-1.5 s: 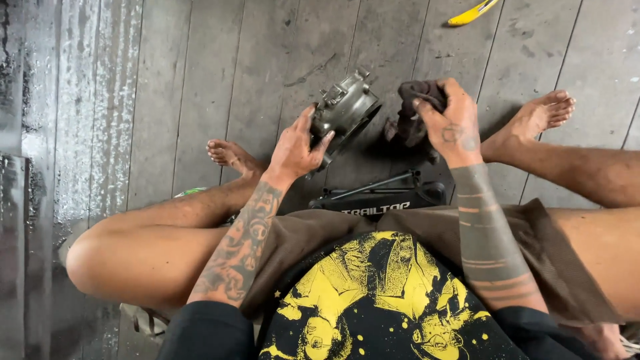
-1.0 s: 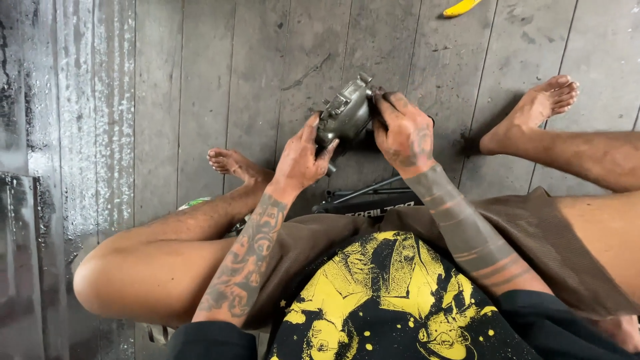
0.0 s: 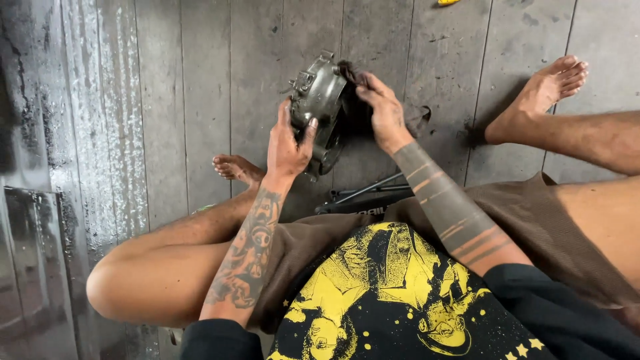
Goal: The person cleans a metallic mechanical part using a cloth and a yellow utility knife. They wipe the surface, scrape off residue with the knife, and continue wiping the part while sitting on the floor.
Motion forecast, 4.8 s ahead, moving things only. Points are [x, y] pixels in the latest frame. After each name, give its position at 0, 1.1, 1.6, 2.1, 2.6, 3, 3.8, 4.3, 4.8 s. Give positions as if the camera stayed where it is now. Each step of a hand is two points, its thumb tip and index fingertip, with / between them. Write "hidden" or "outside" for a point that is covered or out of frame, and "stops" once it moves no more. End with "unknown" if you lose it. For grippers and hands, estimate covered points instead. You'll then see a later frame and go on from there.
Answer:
gray metal engine casing: [320, 105] [314, 100] [324, 102] [312, 109] [318, 102] [330, 110] [330, 135] [338, 135] [322, 113]
dark dirty cloth: [357, 102] [360, 122] [367, 136] [381, 102] [395, 111] [398, 116] [359, 134] [365, 132] [419, 93]
left hand: [313, 121]/[296, 96] [309, 118]/[287, 102] [309, 117]/[293, 98] [293, 111]/[265, 92] [302, 109]/[289, 100] [316, 109]/[300, 97] [320, 150]/[304, 142] [324, 148]/[305, 134] [297, 137]/[283, 123]
right hand: [362, 90]/[362, 76] [345, 140]/[348, 105] [334, 161]/[339, 131] [387, 86]/[384, 74] [354, 95]/[338, 83] [354, 102]/[355, 105] [355, 119]/[363, 119] [370, 120]/[376, 129] [427, 75]/[452, 58]

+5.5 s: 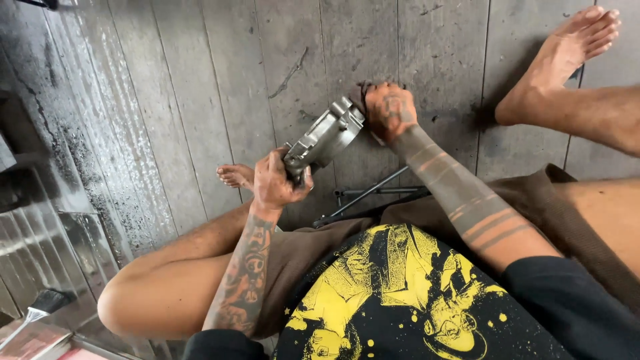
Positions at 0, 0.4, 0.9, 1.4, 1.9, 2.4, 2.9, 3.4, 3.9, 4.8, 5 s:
gray metal engine casing: [324, 138] [303, 147] [324, 149] [292, 163] [298, 163] [273, 167] [301, 174] [303, 184] [292, 185] [282, 177] [280, 179]
dark dirty cloth: [368, 105] [346, 116] [365, 113] [344, 130] [398, 107] [331, 137] [387, 115] [391, 121] [382, 124] [369, 130] [374, 120]
left hand: [307, 169]/[290, 152] [292, 172]/[270, 160] [313, 182]/[293, 164] [290, 178]/[263, 161] [274, 179]/[253, 180] [266, 172]/[246, 183] [295, 196]/[263, 193] [319, 221]/[289, 208] [295, 212]/[266, 198] [254, 199]/[242, 199] [269, 199]/[254, 199]
right hand: [366, 98]/[370, 94] [352, 115]/[342, 103] [377, 116]/[377, 121] [369, 130]/[372, 135] [402, 101]/[419, 61] [338, 143]/[324, 124] [380, 114]/[396, 95] [379, 160]/[382, 154] [375, 168]/[368, 145] [357, 115]/[364, 103] [357, 154]/[352, 145]

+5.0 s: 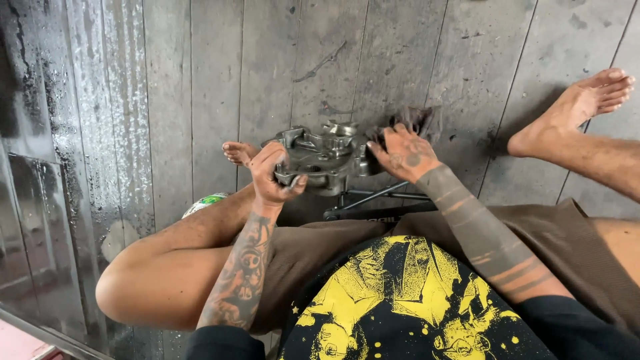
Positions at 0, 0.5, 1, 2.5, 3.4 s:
gray metal engine casing: [320, 158] [318, 156] [327, 181] [322, 164] [315, 159]
dark dirty cloth: [410, 125] [401, 136] [401, 140] [409, 129] [394, 139]
left hand: [307, 176]/[284, 174] [305, 171]/[287, 163] [333, 196]/[312, 181] [299, 173]/[284, 172] [282, 158]/[275, 160]
right hand: [385, 154]/[381, 145] [369, 184]/[372, 151] [379, 184]/[385, 147] [378, 179]/[381, 142] [357, 172]/[365, 151]

